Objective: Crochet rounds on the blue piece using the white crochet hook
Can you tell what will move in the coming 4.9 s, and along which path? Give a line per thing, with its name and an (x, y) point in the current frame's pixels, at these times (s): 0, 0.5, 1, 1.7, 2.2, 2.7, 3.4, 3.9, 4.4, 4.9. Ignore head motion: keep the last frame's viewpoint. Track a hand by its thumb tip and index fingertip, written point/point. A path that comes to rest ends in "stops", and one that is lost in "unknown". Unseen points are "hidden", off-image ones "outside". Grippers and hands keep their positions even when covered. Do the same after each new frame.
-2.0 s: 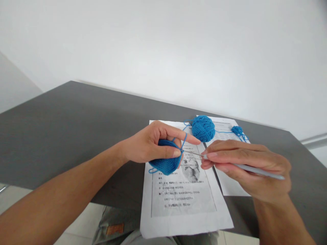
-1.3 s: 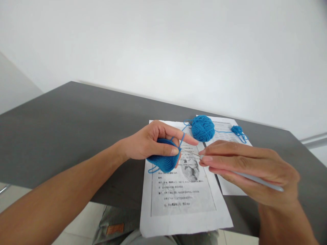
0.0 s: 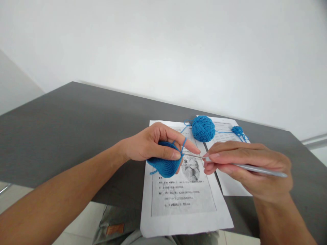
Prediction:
blue crocheted piece: (166, 162) (169, 158) (177, 155) (178, 153) (179, 153) (179, 153) (179, 155) (180, 160) (182, 161) (180, 164)
white crochet hook: (235, 165) (223, 152) (210, 144) (209, 144) (210, 144) (212, 143) (211, 144) (215, 146) (212, 145) (218, 148)
left hand: (188, 158)/(203, 155) (191, 154)/(201, 146) (196, 151)/(199, 134) (195, 151)/(192, 116) (195, 147)/(190, 111) (193, 149)/(197, 119) (195, 149)/(192, 113) (193, 155)/(198, 119) (196, 155)/(203, 130) (194, 159)/(203, 135)
right hand: (213, 169)/(211, 158) (220, 150)/(211, 146) (211, 141)/(204, 138) (210, 141)/(204, 137) (213, 140)/(205, 136) (215, 141)/(208, 135) (214, 141)/(206, 138) (214, 143)/(207, 141) (214, 142)/(206, 142) (220, 144)/(211, 145)

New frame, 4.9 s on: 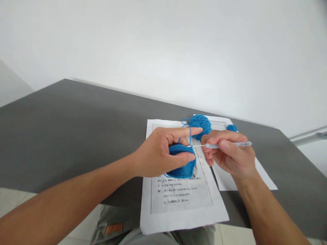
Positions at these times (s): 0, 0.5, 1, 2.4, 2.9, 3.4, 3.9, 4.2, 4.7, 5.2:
blue crocheted piece: (181, 162) (180, 161) (179, 159) (179, 155) (178, 152) (178, 152) (178, 150) (178, 147) (177, 143) (176, 141)
white crochet hook: (219, 145) (223, 146) (225, 147) (229, 150) (228, 148) (227, 147) (228, 149) (227, 155) (219, 158) (210, 162)
left hand: (195, 156)/(203, 133) (194, 156)/(200, 130) (191, 155)/(198, 131) (190, 149)/(191, 121) (189, 145)/(188, 117) (189, 144)/(188, 116) (185, 141)/(188, 115) (182, 138)/(189, 115) (182, 134)/(185, 111) (180, 133)/(186, 111)
right hand: (220, 142)/(212, 143) (221, 145)/(212, 143) (223, 145)/(213, 144) (214, 148)/(210, 144) (212, 143)/(209, 140) (214, 139)/(209, 138) (212, 140)/(209, 139) (206, 143)/(200, 141) (198, 147)/(190, 139) (193, 147)/(187, 143)

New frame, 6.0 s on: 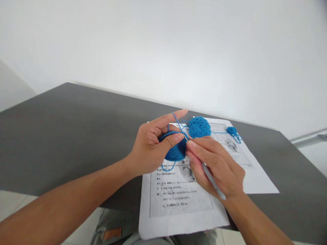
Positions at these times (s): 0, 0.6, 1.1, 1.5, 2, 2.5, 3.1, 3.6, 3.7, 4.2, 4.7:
blue crocheted piece: (173, 146) (169, 145) (170, 143) (168, 140) (167, 145) (169, 146) (173, 145) (172, 144) (171, 143) (168, 146) (168, 144)
white crochet hook: (203, 165) (196, 166) (206, 166) (204, 162) (218, 168) (225, 151) (206, 139) (198, 162) (194, 160) (188, 159) (206, 158)
left hand: (188, 135)/(189, 111) (188, 133)/(189, 110) (189, 140)/(187, 110) (184, 134)/(183, 113) (181, 139)/(188, 124) (182, 139)/(189, 121) (181, 135)/(185, 112) (181, 131)/(184, 111) (184, 130)/(184, 111) (188, 134)/(186, 116) (188, 135)/(189, 118)
right hand: (187, 152)/(185, 147) (184, 158)/(177, 150) (192, 161)/(191, 146) (201, 164)/(185, 153) (201, 158)/(190, 154) (211, 144)/(208, 138) (210, 129)/(195, 130) (185, 150)/(181, 137) (182, 151)/(179, 136) (179, 152)/(179, 141) (189, 156)/(192, 142)

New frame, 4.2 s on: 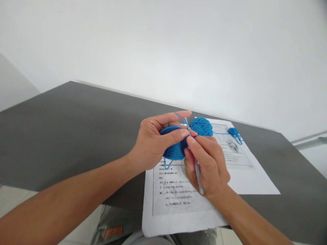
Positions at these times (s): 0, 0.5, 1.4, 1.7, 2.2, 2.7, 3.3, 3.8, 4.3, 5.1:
blue crocheted piece: (174, 144) (175, 142) (174, 143) (175, 144) (177, 145) (171, 151) (172, 141) (171, 140) (173, 143) (171, 144)
white crochet hook: (195, 157) (212, 155) (218, 151) (214, 150) (206, 157) (186, 157) (205, 145) (206, 142) (211, 144) (217, 146)
left hand: (195, 132)/(192, 114) (195, 133)/(195, 116) (193, 136)/(195, 122) (193, 136)/(188, 114) (189, 137)/(187, 114) (187, 152)/(204, 139) (191, 135)/(186, 107) (188, 134)/(191, 113) (192, 139)/(190, 110) (192, 140)/(195, 117)
right hand: (185, 150)/(186, 138) (194, 154)/(200, 139) (201, 151)/(203, 138) (197, 151)/(197, 138) (192, 155)/(191, 142) (183, 166)/(180, 161) (191, 151)/(196, 135) (192, 146)/(196, 132) (200, 149)/(201, 136) (209, 150)/(208, 138)

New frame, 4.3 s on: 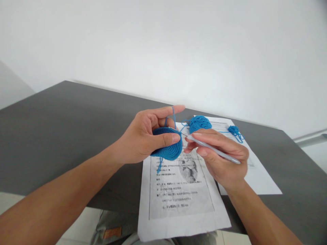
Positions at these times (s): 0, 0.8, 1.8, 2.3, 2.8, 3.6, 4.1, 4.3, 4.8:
blue crocheted piece: (167, 144) (164, 146) (165, 146) (170, 144) (170, 143) (167, 147) (165, 148) (164, 148) (163, 152)
white crochet hook: (206, 146) (214, 148) (213, 155) (208, 149) (208, 149) (212, 153) (217, 151) (218, 154) (224, 162)
left hand: (186, 141)/(186, 108) (186, 141)/(190, 116) (183, 141)/(188, 115) (184, 137)/(176, 103) (186, 138)/(177, 103) (186, 140)/(182, 107) (187, 140)/(184, 108) (185, 142)/(187, 110) (183, 151)/(192, 124)
right hand: (195, 151)/(196, 137) (205, 152)/(203, 139) (196, 157)/(196, 144) (194, 149)/(196, 139) (196, 151)/(196, 141) (196, 154)/(196, 142) (204, 154)/(205, 142) (203, 154)/(205, 144) (204, 161)/(203, 152)

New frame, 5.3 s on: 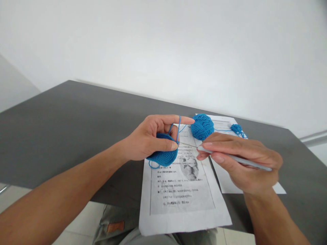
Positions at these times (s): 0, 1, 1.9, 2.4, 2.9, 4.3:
blue crocheted piece: (163, 150) (162, 153) (162, 152) (162, 154) (162, 154) (167, 143)
left hand: (184, 149)/(195, 124) (184, 152)/(196, 136) (181, 155)/(195, 141) (181, 157)/(194, 145) (183, 156)/(195, 141) (190, 141)/(177, 129)
right hand: (206, 155)/(205, 145) (206, 163)/(203, 154) (206, 163)/(200, 156) (206, 157)/(204, 148) (211, 152)/(212, 143) (206, 144)/(209, 140)

